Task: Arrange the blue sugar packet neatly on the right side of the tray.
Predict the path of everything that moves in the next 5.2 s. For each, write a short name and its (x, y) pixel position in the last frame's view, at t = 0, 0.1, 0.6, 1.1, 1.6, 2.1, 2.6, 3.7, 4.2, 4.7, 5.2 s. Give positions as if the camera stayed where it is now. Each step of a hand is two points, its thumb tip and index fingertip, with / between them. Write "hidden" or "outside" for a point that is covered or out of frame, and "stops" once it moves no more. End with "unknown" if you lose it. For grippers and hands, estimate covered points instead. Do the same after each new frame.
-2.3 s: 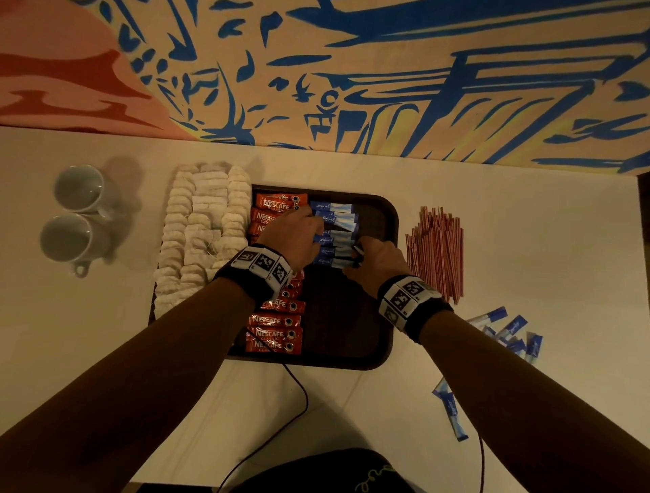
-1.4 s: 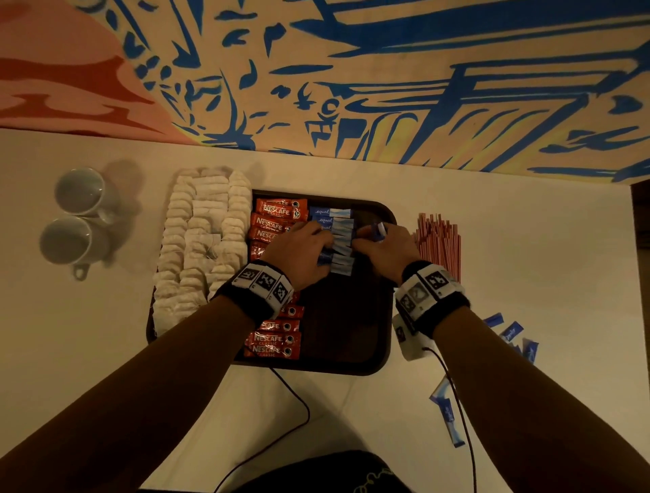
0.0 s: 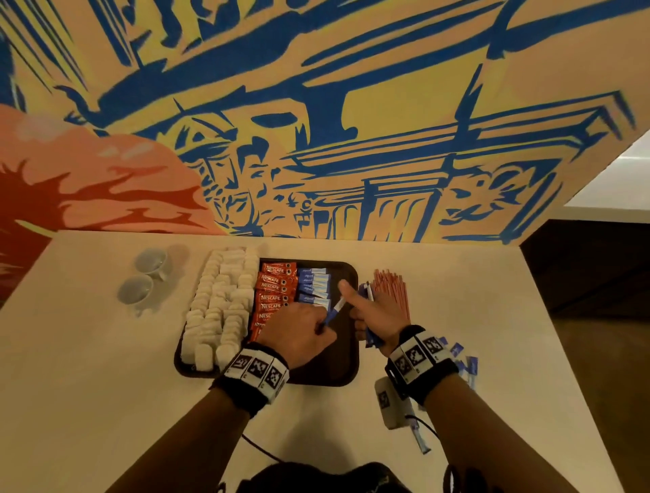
handful of blue sugar packets: (368, 310) (368, 307) (358, 311) (361, 319) (354, 317) (355, 311) (356, 323) (344, 322) (339, 301) stops
blue sugar packet: (334, 311) (333, 314) (316, 314) (320, 313) (320, 314) (320, 316) (320, 316) (319, 326) (318, 328) (320, 321) (320, 315)
blue sugar packet: hidden hidden hidden hidden hidden (329, 320) (317, 328) (318, 336) (318, 340) (321, 330) (319, 323)
left hand: (334, 326)/(316, 332) (328, 328)/(312, 331) (318, 318)/(319, 306) (314, 312)/(314, 304) (326, 314)/(330, 306) (319, 323)/(322, 312) (314, 325)/(313, 320) (313, 336)/(314, 327) (312, 337)/(314, 324) (310, 333)/(309, 322) (310, 321)/(308, 313)
right hand: (340, 284)/(351, 305) (337, 296)/(341, 307) (334, 306)/(334, 311) (344, 311)/(343, 316) (348, 310)/(345, 304) (342, 314)/(341, 311) (345, 322)/(340, 323) (327, 326)/(330, 330) (317, 304)/(335, 310) (315, 311)/(333, 311) (316, 312)/(333, 307)

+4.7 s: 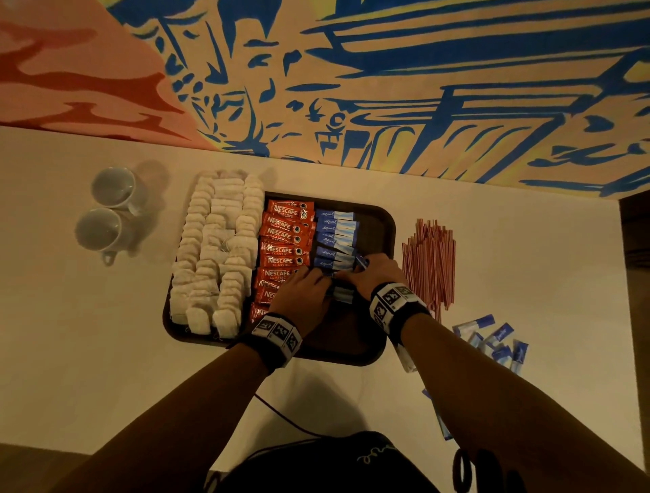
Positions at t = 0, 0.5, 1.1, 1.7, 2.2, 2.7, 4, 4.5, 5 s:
handful of blue sugar packets: (361, 261) (361, 258) (364, 253) (396, 253) (487, 267) (564, 354) outside outside (591, 457)
blue sugar packet: hidden hidden hidden hidden (434, 299) (488, 394) outside outside (500, 403)
left hand: (328, 299)/(327, 283) (329, 284)/(327, 271) (326, 253)/(327, 238) (366, 252)/(370, 240) (431, 316)/(431, 301) (448, 373)/(456, 370) outside (522, 469)/(553, 445) (443, 414)/(453, 384)
right hand: (335, 271)/(358, 269) (336, 271)/(359, 265) (348, 256)/(362, 251) (386, 239)/(368, 231) (466, 241)/(446, 260) (533, 319)/(498, 334) outside/(584, 456) (619, 430)/(563, 407) (506, 417)/(525, 484)

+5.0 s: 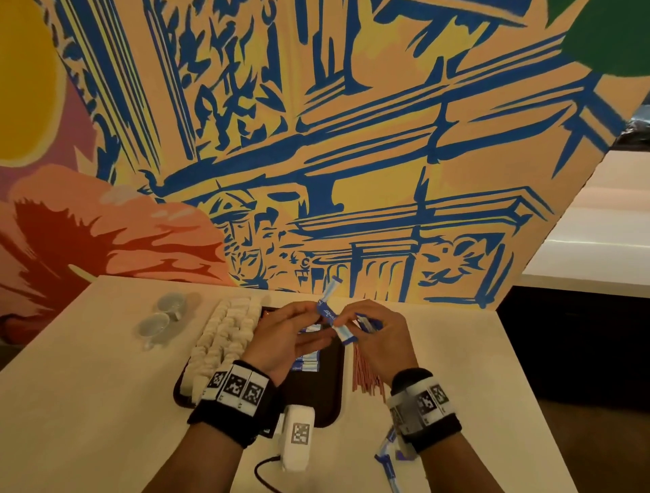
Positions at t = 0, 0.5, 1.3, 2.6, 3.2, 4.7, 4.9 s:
handful of blue sugar packets: (369, 324) (345, 308) (330, 371) (328, 368) (333, 350) (344, 342) (343, 340)
blue sugar packet: (327, 295) (309, 302) (280, 347) (305, 372) (301, 358) hidden hidden
blue sugar packet: (339, 327) (322, 316) (300, 379) stops
left hand: (317, 313)/(323, 307) (301, 294)/(308, 294) (272, 356)/(272, 350) (296, 360)/(297, 362) (301, 343)/(304, 341) (321, 334)/(326, 322) (308, 329)/(313, 323)
right hand: (346, 324)/(338, 322) (325, 310)/(318, 313) (314, 381)/(319, 384) (313, 367)/(324, 372) (327, 344)/(315, 341) (329, 346)/(340, 357) (332, 341)/(336, 336)

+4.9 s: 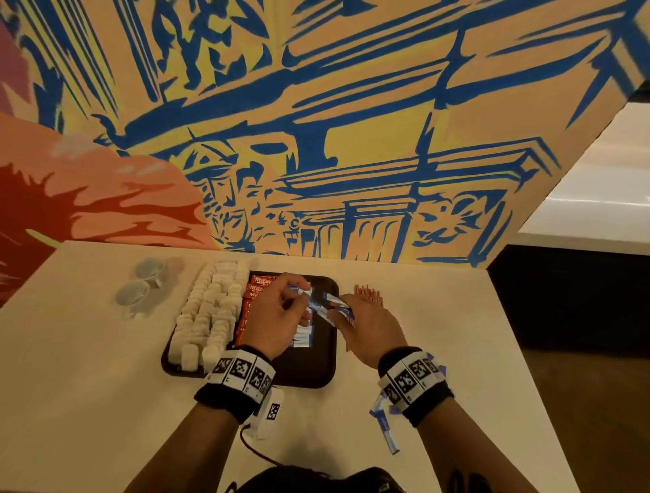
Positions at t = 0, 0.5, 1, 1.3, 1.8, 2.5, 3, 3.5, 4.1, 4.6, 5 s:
handful of blue sugar packets: (341, 306) (348, 316) (360, 292) (352, 292) (337, 276) (342, 299) (322, 315) (307, 339) (313, 350) (321, 354) (320, 358)
blue sugar packet: (318, 309) (328, 324) (315, 312) (303, 311) (306, 311) (297, 303) (299, 333) (283, 350) (292, 354) (301, 353) (300, 350)
blue sugar packet: hidden (331, 304) (320, 291) (314, 291) (308, 294) (285, 293) (294, 320) (286, 342) (294, 347) (300, 344) (301, 344)
left hand: (304, 296)/(310, 289) (325, 302)/(327, 289) (306, 289)/(308, 281) (298, 287)/(301, 278) (302, 297)/(311, 282) (285, 294)/(284, 287) (284, 324)/(281, 318) (278, 343)/(278, 339) (283, 346)/(287, 341) (291, 350)/(294, 347) (292, 346)/(295, 341)
right hand: (330, 308)/(333, 302) (332, 315)/(332, 329) (336, 298)/(330, 297) (325, 297)/(324, 294) (318, 272)/(321, 292) (329, 290)/(310, 290) (301, 320)/(306, 325) (289, 346)/(292, 350) (301, 354)/(308, 355) (320, 359)/(320, 350) (318, 361)/(316, 354)

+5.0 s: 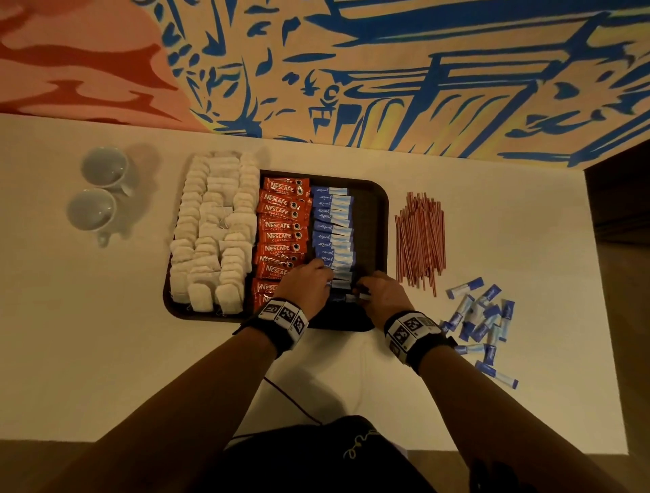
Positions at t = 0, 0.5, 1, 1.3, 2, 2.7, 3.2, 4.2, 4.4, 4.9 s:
handful of blue sugar packets: (364, 292) (364, 273) (432, 308) (524, 285) outside outside outside outside (560, 390) (464, 324)
blue sugar packet: hidden hidden hidden (475, 278) (577, 386) outside outside (542, 416) (486, 369) (406, 319)
left hand: (331, 281)/(332, 273) (320, 266)/(325, 258) (390, 259)/(393, 259) (449, 279)/(441, 265) (600, 376)/(585, 357) (602, 429)/(610, 456) (605, 440)/outside (550, 414)/(551, 406) (510, 370)/(497, 353) (435, 316)/(425, 302)
right hand: (362, 297)/(357, 286) (356, 276)/(346, 276) (412, 260)/(399, 307) (549, 216)/(471, 279) outside/(649, 380) outside outside outside/(623, 374) (533, 373)/(518, 346) (442, 316)/(425, 303)

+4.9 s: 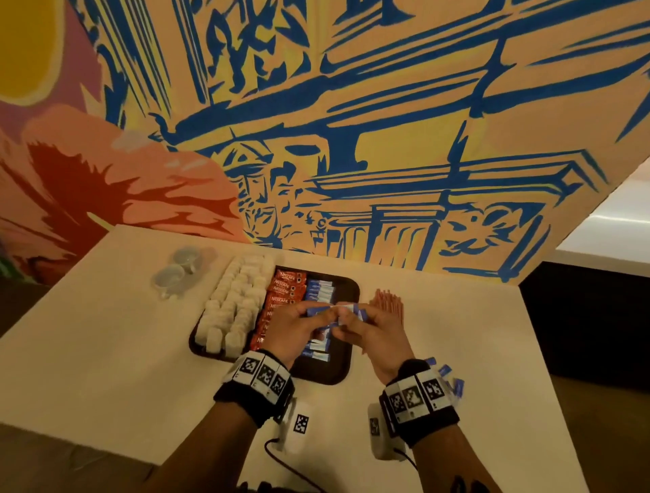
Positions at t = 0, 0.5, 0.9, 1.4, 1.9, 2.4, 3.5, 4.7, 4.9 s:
handful of blue sugar packets: (351, 314) (315, 344) (315, 364) stops
blue sugar packet: (322, 311) (305, 339) (314, 353) stops
pile of blue sugar packets: (445, 380) (445, 380) (445, 380) (445, 380) (445, 380) (445, 380) (425, 404) (461, 390) (478, 392)
few blue sugar packets: hidden (396, 391) (396, 391) (396, 391) (396, 391) (396, 391) (403, 399) (431, 396) (453, 393)
left hand: (336, 309)/(337, 308) (302, 343)/(301, 337) (300, 356)/(302, 351) (304, 359)/(310, 353) (345, 361)/(350, 358) (388, 459)/(399, 453) (399, 403)/(391, 398) (422, 407)/(424, 400) (451, 400)/(447, 391)
right hand: (342, 312)/(336, 307) (323, 342)/(322, 345) (324, 361)/(329, 362) (322, 365)/(328, 359) (389, 366)/(390, 360) (443, 447)/(440, 425) (448, 416)/(403, 370) (469, 386)/(467, 390) (480, 387)/(481, 400)

